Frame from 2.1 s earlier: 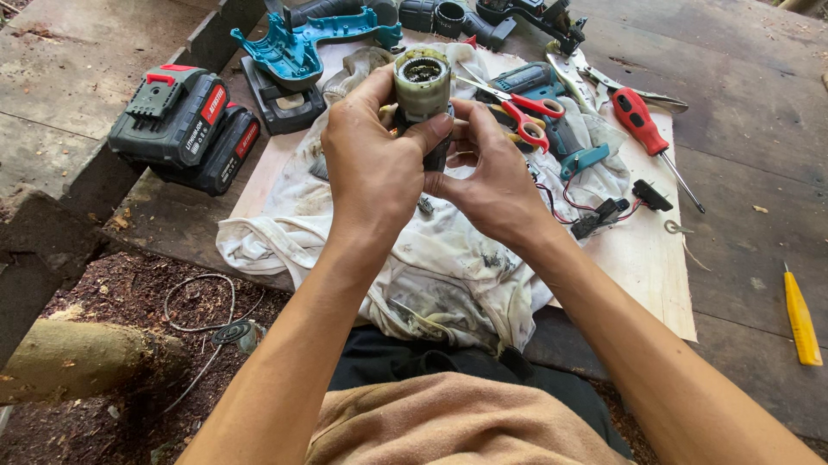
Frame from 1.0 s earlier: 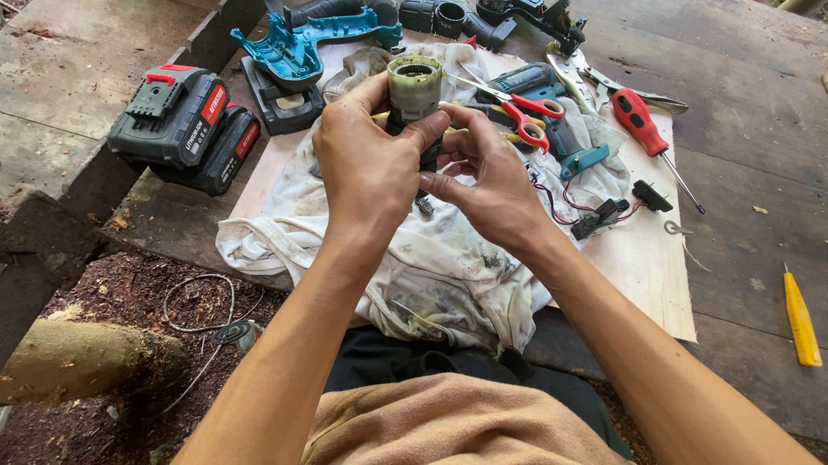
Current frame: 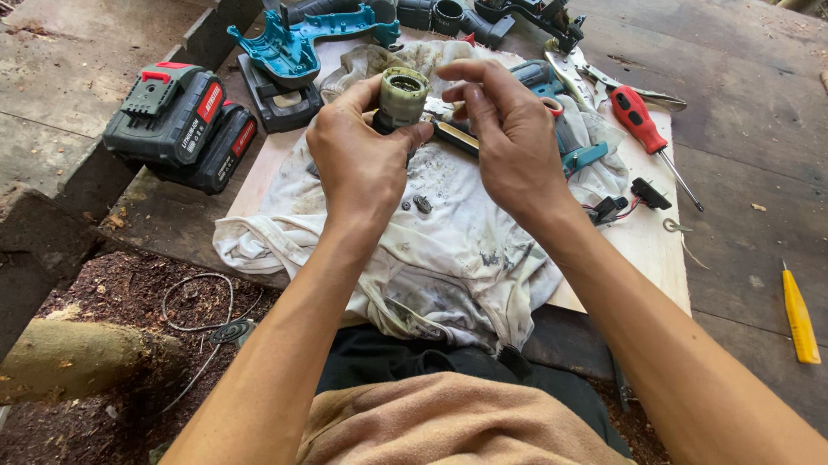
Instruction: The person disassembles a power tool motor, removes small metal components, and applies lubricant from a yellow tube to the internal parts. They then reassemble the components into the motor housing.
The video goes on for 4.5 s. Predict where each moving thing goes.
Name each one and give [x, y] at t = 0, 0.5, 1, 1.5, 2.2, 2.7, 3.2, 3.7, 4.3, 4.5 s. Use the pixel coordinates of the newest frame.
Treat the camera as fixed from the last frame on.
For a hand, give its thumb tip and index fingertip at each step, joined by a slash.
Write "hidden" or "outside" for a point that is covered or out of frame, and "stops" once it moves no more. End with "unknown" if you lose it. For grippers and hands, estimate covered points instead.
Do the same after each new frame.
cylindrical drill gearbox housing: [401, 108] [404, 111] [394, 117] [383, 121] [390, 126] [397, 129] [405, 132] [408, 131] stops
metal ring gear: [405, 81] [410, 87] [395, 87] [379, 86] [389, 89] [401, 97] [410, 101] [413, 101] [429, 69] [441, 63]
left hand: [432, 126]/[405, 76] [434, 129]/[404, 82] [416, 129]/[396, 85] [400, 121]/[387, 87] [399, 123]/[399, 85] [408, 136]/[406, 79] [415, 146]/[419, 83] [419, 149]/[424, 83] stops
right hand: [469, 86]/[443, 76] [444, 84]/[424, 76] [433, 87]/[414, 76] [426, 93]/[413, 73] [429, 112]/[419, 88] [433, 95]/[425, 88] [411, 121]/[423, 112] [414, 116]/[428, 116] [434, 80]/[438, 87] [446, 76]/[453, 79]

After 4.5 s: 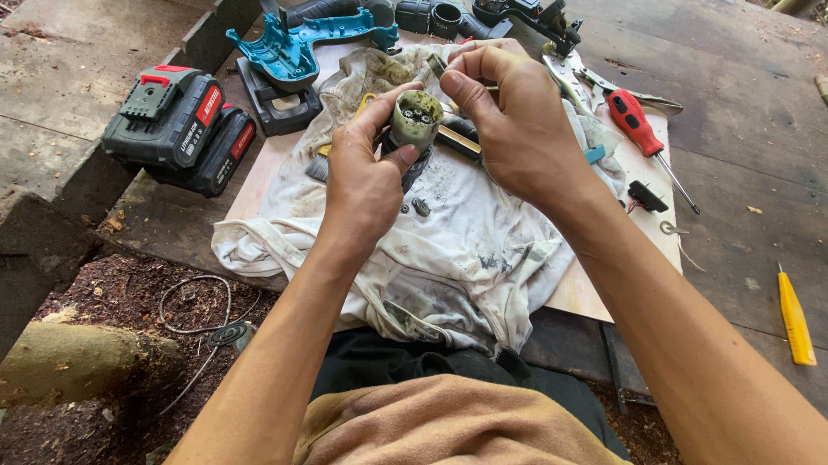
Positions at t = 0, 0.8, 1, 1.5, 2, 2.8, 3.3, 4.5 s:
cylindrical drill gearbox housing: [411, 134] [408, 132] [408, 132] [411, 133] [409, 134] [411, 135] [406, 134] [385, 120]
metal ring gear: [439, 67] [468, 56] [471, 59] [426, 79] [414, 103] [416, 104] [410, 104] [388, 94]
left hand: [419, 155]/[422, 84] [418, 149]/[418, 83] [418, 148]/[418, 81] [422, 148]/[413, 81] [427, 151]/[421, 85] [426, 154]/[420, 86] [425, 153]/[419, 86] [387, 161]/[385, 86]
right hand: [444, 80]/[451, 84] [506, 47]/[469, 64] [507, 49]/[471, 68] [431, 96]/[438, 100] [420, 115]/[436, 105] [420, 107]/[436, 97] [414, 114]/[423, 101] [461, 141]/[460, 119]

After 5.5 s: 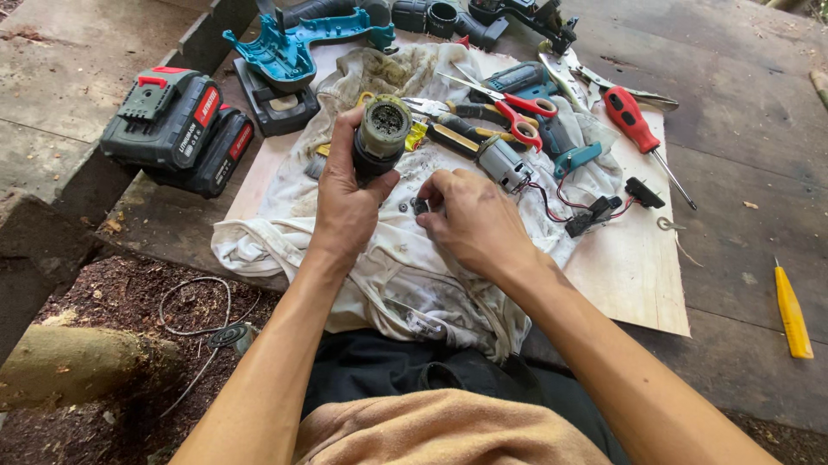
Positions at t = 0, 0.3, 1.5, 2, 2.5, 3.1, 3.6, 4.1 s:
small metal gear carrier: [422, 207] [435, 166] [382, 113] [383, 120] [383, 122] [383, 124] stops
right hand: [422, 220]/[431, 201] [429, 177]/[446, 164] [386, 127]/[404, 103] [390, 125]/[400, 105] [397, 123]/[404, 107] [386, 120]/[390, 106] [392, 119]/[396, 105] [390, 126]/[391, 112]

